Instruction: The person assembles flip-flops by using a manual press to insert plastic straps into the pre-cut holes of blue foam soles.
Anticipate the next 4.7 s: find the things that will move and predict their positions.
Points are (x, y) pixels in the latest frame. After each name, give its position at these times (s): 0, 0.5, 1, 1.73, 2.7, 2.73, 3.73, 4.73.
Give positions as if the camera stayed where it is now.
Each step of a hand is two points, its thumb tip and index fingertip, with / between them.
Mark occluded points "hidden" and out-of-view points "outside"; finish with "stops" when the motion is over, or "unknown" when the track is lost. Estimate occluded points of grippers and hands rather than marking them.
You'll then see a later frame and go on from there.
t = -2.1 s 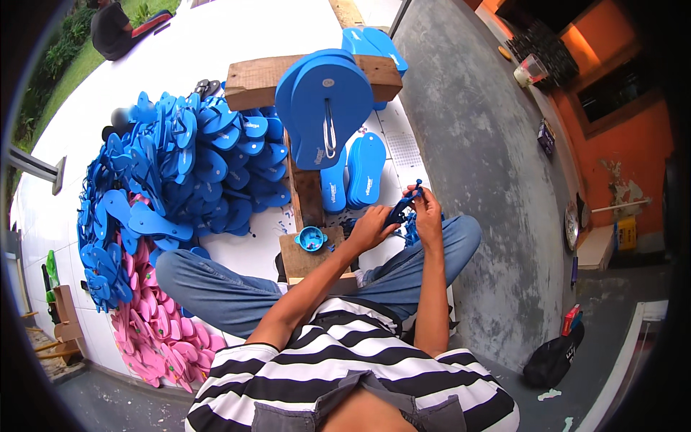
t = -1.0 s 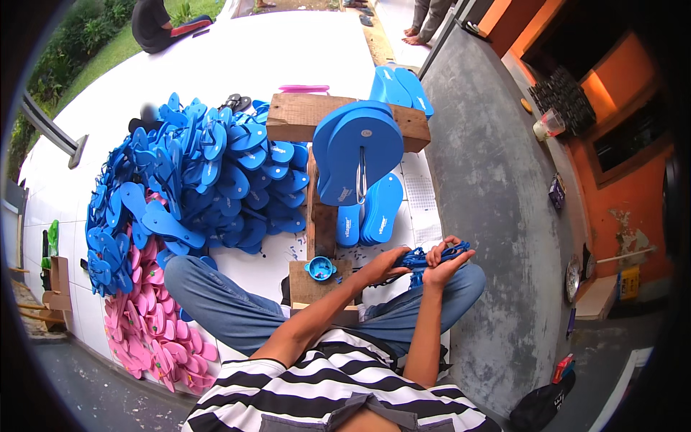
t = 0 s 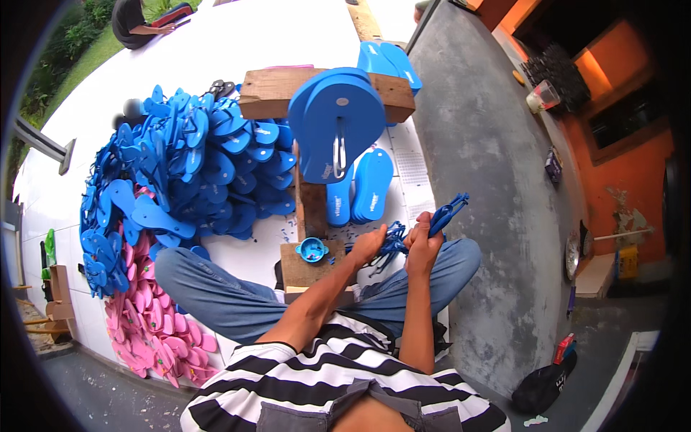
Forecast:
bundle of blue straps: (437, 221) (440, 214) (462, 196) (401, 223) (464, 270) (481, 287) hidden (433, 294)
blue plastic strap: hidden hidden hidden (373, 199) hidden hidden (300, 212) (316, 277)
blue plastic strap: hidden hidden hidden hidden hidden hidden (373, 227) (338, 237)
left hand: (382, 239)/(382, 231) (401, 238)/(410, 233) (404, 226)/(408, 217) (361, 196)/(369, 204) (370, 226)/(374, 229) (358, 220)/(363, 223) (301, 203)/(311, 205) (331, 253)/(334, 248)
right hand: (426, 215)/(419, 220) (450, 206)/(439, 205) (473, 178)/(457, 174) (410, 208)/(396, 210) (450, 256)/(451, 265) (468, 263)/(465, 270) (382, 214)/(369, 214) (341, 221)/(344, 219)

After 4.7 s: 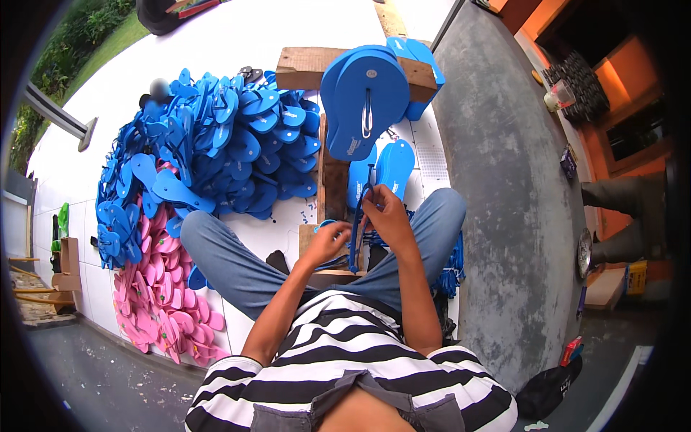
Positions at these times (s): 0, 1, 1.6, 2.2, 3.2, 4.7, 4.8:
blue plastic strap: (333, 257) (325, 265) (325, 265) (325, 265) (341, 261) (333, 204) (334, 205)
blue plastic strap: (360, 216) (314, 199) (313, 192) (292, 187) (334, 251) (326, 266) (326, 266)
left hand: (350, 235)/(353, 231) (307, 151)/(318, 155) (294, 134)/(311, 137) (292, 148)/(304, 152) (333, 258)/(332, 253) (333, 195)/(350, 203) (333, 196)/(350, 204)
right hand: (364, 201)/(366, 199) (321, 227)/(325, 213) (329, 211)/(316, 210) (335, 216)/(327, 221) (353, 252)/(356, 251) (351, 169)/(344, 148) (352, 169)/(345, 148)

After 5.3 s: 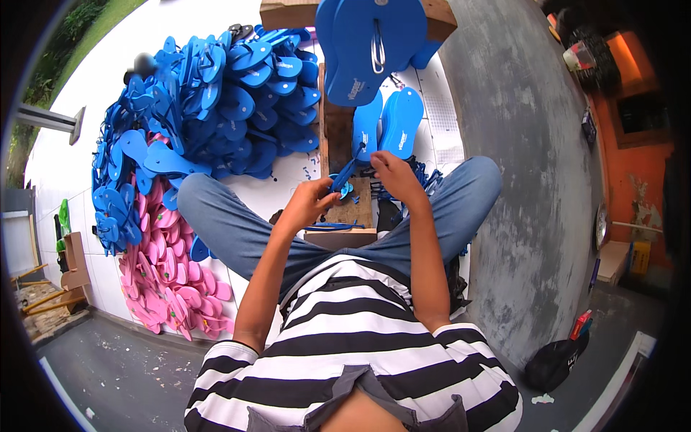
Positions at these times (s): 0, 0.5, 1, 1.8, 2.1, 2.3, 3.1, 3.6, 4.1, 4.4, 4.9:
blue plastic strap: (345, 173) (417, 198) (405, 193) hidden hidden hidden hidden hidden hidden hidden hidden
blue plastic strap: hidden hidden hidden (417, 161) (392, 163) (387, 163) (371, 161) (388, 140) (431, 128) (412, 146) (403, 144)
left hand: (340, 194)/(339, 193) (403, 198)/(399, 194) (393, 189)/(394, 180) (419, 150)/(423, 149) (386, 124)/(403, 131) (378, 122)/(399, 127) (361, 132)/(376, 132) (377, 132)/(383, 126) (349, 54)/(362, 46) (352, 59)/(369, 50) (345, 73)/(362, 57)
right hand: (373, 160)/(372, 155) (436, 175)/(437, 177) (403, 206)/(402, 209) (425, 189)/(428, 179) (400, 179)/(391, 180) (394, 177)/(385, 178) (386, 136)/(388, 119) (395, 102)/(396, 82) (442, 92)/(444, 81) (423, 106)/(425, 97) (411, 111)/(413, 103)

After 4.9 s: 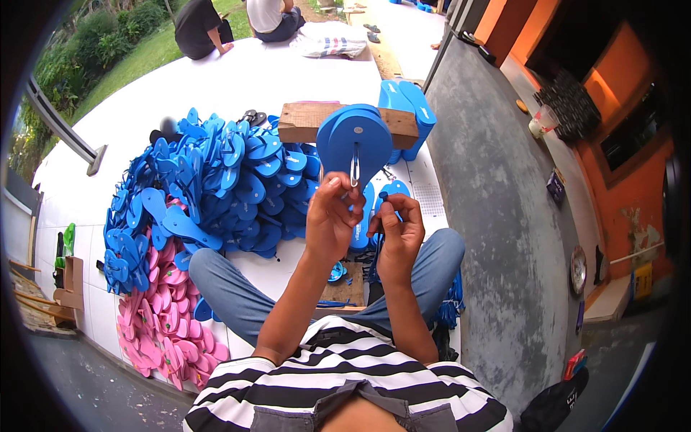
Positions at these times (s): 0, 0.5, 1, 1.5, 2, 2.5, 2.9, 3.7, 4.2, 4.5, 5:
blue plastic strap: (379, 232) (374, 242) (382, 242) (366, 199) (364, 183) (357, 183) (352, 239) (345, 274) hidden hidden hidden
blue foam sole: (357, 147) (360, 151) (360, 151) (360, 152) (355, 151) (360, 161) (356, 205) (342, 219) (371, 225) (361, 214) (369, 145)
left hand: (337, 180)/(349, 166) (346, 160)/(350, 160) (326, 154)/(341, 163) (345, 126)/(345, 103) (346, 134)/(350, 111) (349, 150)/(351, 137) (348, 213)/(346, 198) (330, 225)/(318, 204) (334, 232)/(329, 204) (341, 209)/(341, 191) (348, 143)/(332, 145)
right hand: (385, 207)/(387, 200) (378, 214)/(381, 209) (386, 213)/(388, 208) (362, 191)/(364, 185) (361, 178)/(363, 173) (366, 157)/(383, 138) (361, 217)/(372, 198) (356, 249)/(326, 263) (359, 234)/(377, 209) (353, 219)/(372, 194) (362, 155)/(407, 131)

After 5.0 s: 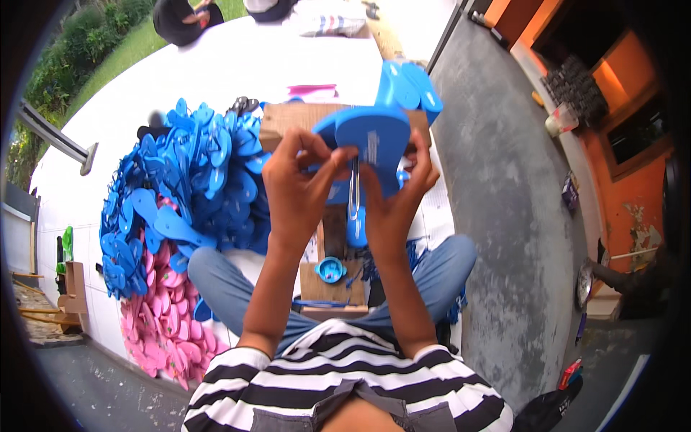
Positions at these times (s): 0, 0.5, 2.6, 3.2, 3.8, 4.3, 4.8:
blue plastic strap: hidden (371, 236) (367, 237) (373, 233) (347, 237) (360, 245) (323, 357)
blue foam sole: (369, 146) (370, 147) (366, 153) (362, 152) (365, 147) (365, 181) (377, 302)
left hand: (345, 152)/(325, 155) (368, 259)/(366, 249) (361, 157)/(354, 131) (358, 145)/(344, 121) (353, 139)/(341, 115) (364, 162)/(368, 154) (376, 308)/(372, 294)
right hand: (362, 164)/(415, 135) (369, 246)/(375, 241) (363, 193)/(374, 192) (360, 193)/(361, 188) (358, 191)/(360, 180) (387, 193)/(405, 144) (360, 308)/(376, 276)

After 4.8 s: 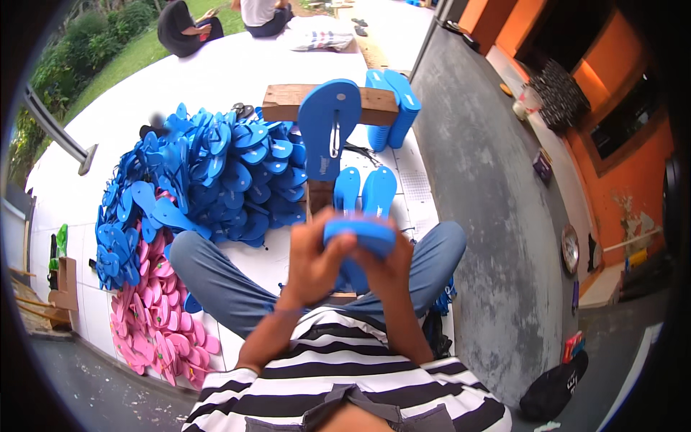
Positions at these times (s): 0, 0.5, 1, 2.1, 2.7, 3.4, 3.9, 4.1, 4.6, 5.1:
blue plastic strap: (308, 302) (303, 265) (321, 242) (313, 192) (309, 207) (334, 226) (334, 177) (329, 172) (329, 157) (328, 174)
blue foam sole: (357, 243) (327, 256) (320, 212) (329, 108) (323, 126) (323, 126) (323, 126) (324, 125) (327, 124) (323, 144)
left hand: (354, 229)/(352, 230) (326, 223)/(321, 221) (316, 215)/(311, 196) (341, 115)/(296, 82) (296, 190)/(298, 183) (334, 234)/(336, 225) (311, 181)/(313, 179) (301, 110)/(294, 92) (331, 116)/(319, 100) (326, 126)/(315, 113)
right hand: (342, 248)/(355, 215) (315, 258)/(330, 255) (344, 247)/(347, 243) (344, 138)/(348, 144) (346, 168)/(334, 173) (359, 236)/(358, 236) (361, 152)/(341, 170) (348, 153)/(335, 177) (348, 136)/(344, 157) (347, 129)/(334, 122)

